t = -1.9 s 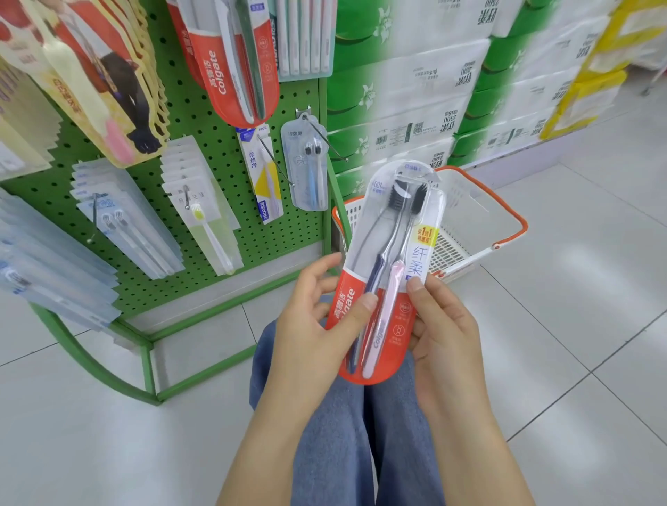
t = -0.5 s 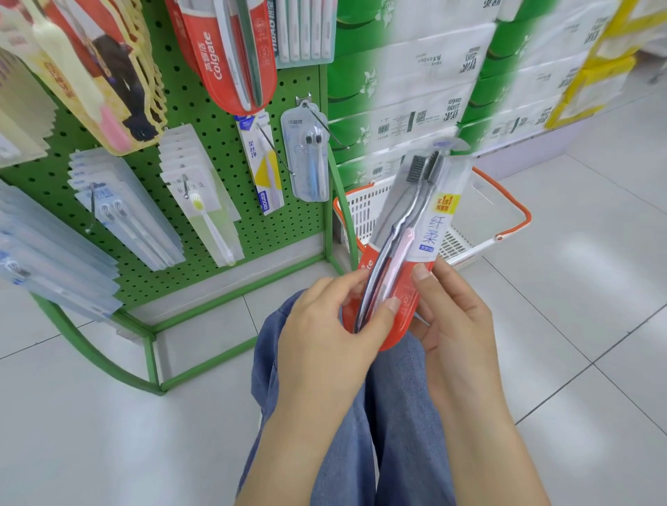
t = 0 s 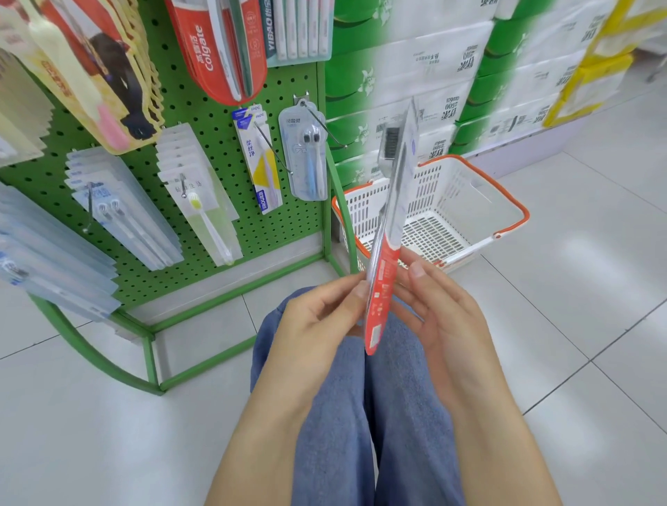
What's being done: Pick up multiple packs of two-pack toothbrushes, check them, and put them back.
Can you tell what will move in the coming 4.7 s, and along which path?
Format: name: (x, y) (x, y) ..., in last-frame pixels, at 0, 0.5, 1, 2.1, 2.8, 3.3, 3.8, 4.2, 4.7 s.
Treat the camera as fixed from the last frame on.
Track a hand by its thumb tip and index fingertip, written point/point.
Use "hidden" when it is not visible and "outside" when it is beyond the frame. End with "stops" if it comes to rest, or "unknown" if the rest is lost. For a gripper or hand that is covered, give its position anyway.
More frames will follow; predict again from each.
Colgate toothbrush two-pack, blue and pink: (392, 230) (380, 237) (407, 249) (384, 316) (383, 269) (333, 267) (351, 289) (319, 214) (174, 1)
left hand: (368, 290)/(388, 279) (361, 278)/(371, 271) (386, 318)/(379, 283) (368, 266)/(364, 289) (344, 259)/(333, 233) (333, 260)/(354, 250) (336, 267)/(350, 255) (229, 117)/(252, 122) outside
right hand: (414, 266)/(391, 245) (406, 274)/(397, 251) (416, 266)/(402, 259) (391, 272)/(375, 284) (393, 272)/(390, 248) (353, 293)/(349, 259) (379, 278)/(368, 258) (352, 211)/(348, 192) (257, 20)/outside

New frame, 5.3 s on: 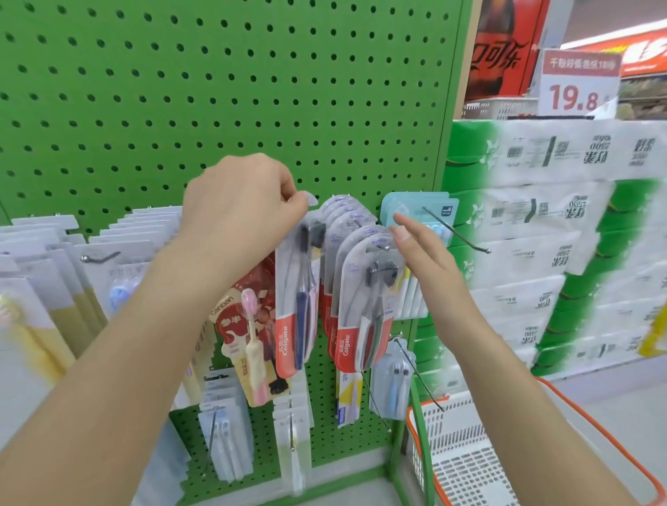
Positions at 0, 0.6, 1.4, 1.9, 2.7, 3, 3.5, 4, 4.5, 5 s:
Colgate toothbrush two-pack, blue and pink: (298, 292) (312, 296) (339, 296) hidden hidden hidden hidden hidden hidden hidden
Colgate toothbrush two-pack, green and white: hidden hidden hidden (330, 280) (324, 289) (307, 305) (355, 308) outside outside outside
left hand: (304, 184)/(294, 203) (336, 214)/(321, 226) (359, 220)/(354, 225) (349, 210)/(350, 221) (319, 220)/(324, 220) (299, 225)/(299, 226) (356, 164)/(359, 129) (524, 388)/(533, 392) outside outside
right hand: (396, 231)/(390, 212) (384, 207)/(363, 228) (412, 216)/(390, 226) (389, 223)/(372, 218) (407, 220)/(392, 211) (424, 240)/(412, 227) (463, 307)/(463, 276) outside/(515, 502) outside outside

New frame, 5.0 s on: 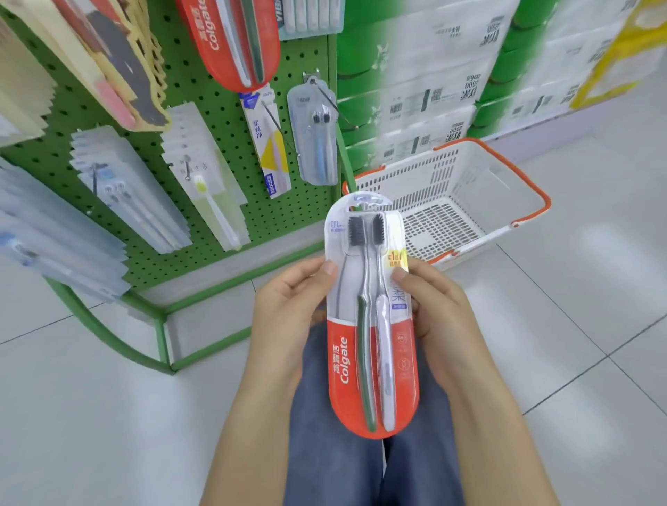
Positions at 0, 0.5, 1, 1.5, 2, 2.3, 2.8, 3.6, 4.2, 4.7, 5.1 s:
Colgate toothbrush two-pack, green and white: (371, 313) (372, 307) (365, 301) (385, 283) (388, 246) (395, 255) (396, 263) (361, 276) (397, 260) (419, 241) (396, 238)
left hand: (332, 267)/(341, 260) (329, 240)/(338, 232) (342, 227)/(327, 220) (353, 251)/(334, 233) (371, 273)/(369, 269) (368, 281)/(378, 261) (375, 288)/(376, 254) (335, 265)/(340, 260) (380, 293)/(359, 244) (355, 309)/(377, 242) (369, 303)/(385, 282)
right hand: (389, 273)/(374, 263) (387, 267)/(370, 259) (370, 272)/(348, 252) (414, 250)/(400, 239) (455, 237)/(444, 226) (456, 239)/(427, 236) (443, 234)/(426, 256) (387, 272)/(369, 263) (419, 260)/(404, 247) (441, 250)/(426, 241) (431, 249)/(409, 245)

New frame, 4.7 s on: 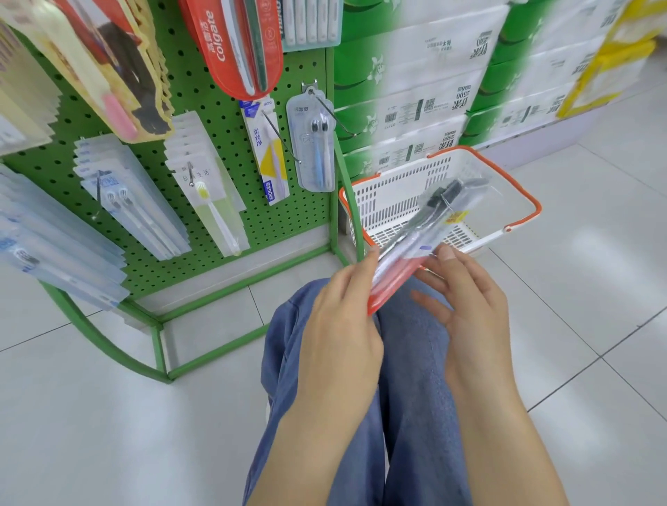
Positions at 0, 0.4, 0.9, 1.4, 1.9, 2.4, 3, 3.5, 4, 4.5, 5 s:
Colgate toothbrush two-pack, green and white: (419, 242) (397, 239) (395, 268) (376, 270) (372, 265) (392, 258) (358, 268) (387, 274) (373, 245) (298, 129) outside
left hand: (357, 309)/(378, 244) (373, 302)/(386, 282) (374, 288)/(381, 276) (366, 276)/(378, 278) (361, 281)/(375, 277) (417, 314)/(361, 234) (344, 282)/(384, 267) (349, 288)/(380, 284) (308, 175)/(336, 189) outside outside
right hand: (440, 251)/(425, 243) (430, 249)/(410, 246) (420, 256)/(405, 252) (407, 261)/(390, 252) (411, 265)/(383, 257) (412, 264)/(400, 244) (421, 242)/(420, 222) (405, 248)/(396, 233) (392, 226)/(379, 235) (313, 113)/(329, 141) outside

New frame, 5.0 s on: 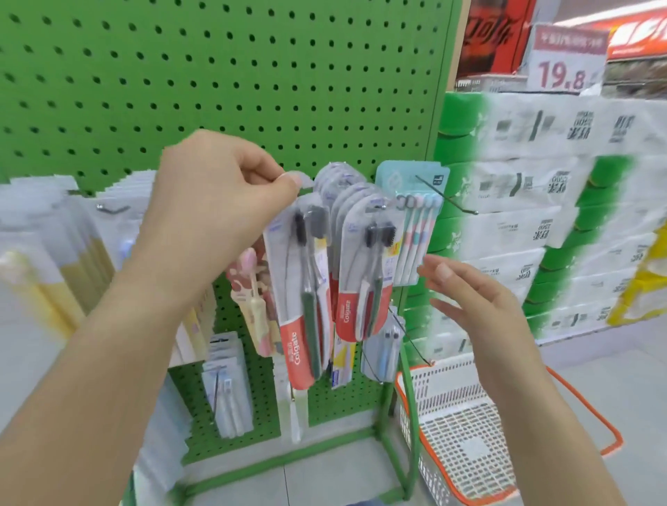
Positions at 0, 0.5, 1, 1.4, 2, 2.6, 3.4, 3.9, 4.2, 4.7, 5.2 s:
Colgate toothbrush two-pack, green and white: (300, 282) (305, 231) (315, 245) (317, 247) (320, 256) (334, 253) hidden hidden hidden hidden hidden
Colgate toothbrush two-pack, green and white: hidden hidden hidden hidden hidden hidden (323, 229) (313, 248) (317, 231) (428, 412) outside
left hand: (303, 173)/(296, 196) (300, 139)/(289, 151) (331, 177)/(324, 179) (336, 184)/(330, 185) (335, 188)/(329, 191) (357, 181)/(355, 182) (344, 175)/(340, 179) (311, 171)/(300, 180) (308, 123)/(280, 137) (434, 248)/(429, 263) (442, 472)/(455, 470)
right hand: (439, 270)/(420, 258) (398, 203)/(403, 172) (380, 207)/(382, 179) (363, 202)/(380, 171) (370, 202)/(375, 180) (367, 203)/(377, 180) (377, 202)/(380, 179) (401, 203)/(399, 186) (425, 218)/(419, 196) (458, 376)/(442, 375) (493, 498)/(475, 501)

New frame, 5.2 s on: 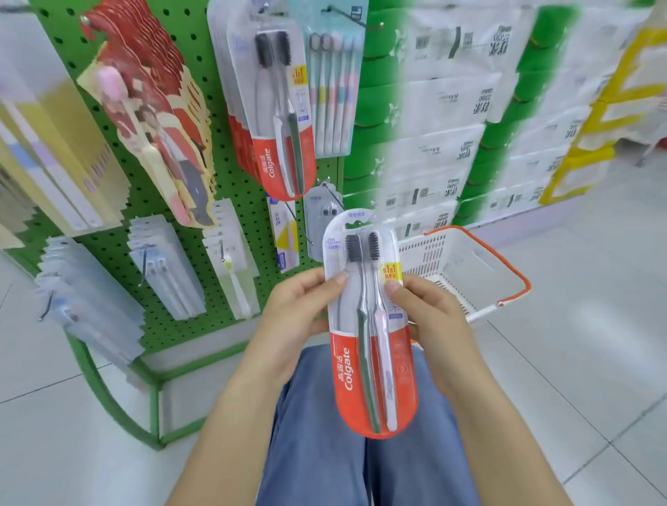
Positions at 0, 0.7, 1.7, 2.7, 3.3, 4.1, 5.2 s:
Colgate toothbrush two-pack, green and white: (369, 323) (372, 376) (384, 350) (389, 332) (366, 337) (388, 318) (404, 315)
left hand: (343, 276)/(357, 275) (361, 314)/(351, 308) (376, 354)/(374, 355) (375, 350)/(374, 344) (351, 346)/(363, 347) (377, 356)/(361, 333) (365, 366)/(375, 321)
right hand: (383, 284)/(374, 296) (383, 339)/(371, 334) (409, 328)/(403, 315) (429, 313)/(429, 308) (386, 338)/(373, 340) (394, 335)/(383, 317) (408, 331)/(407, 312)

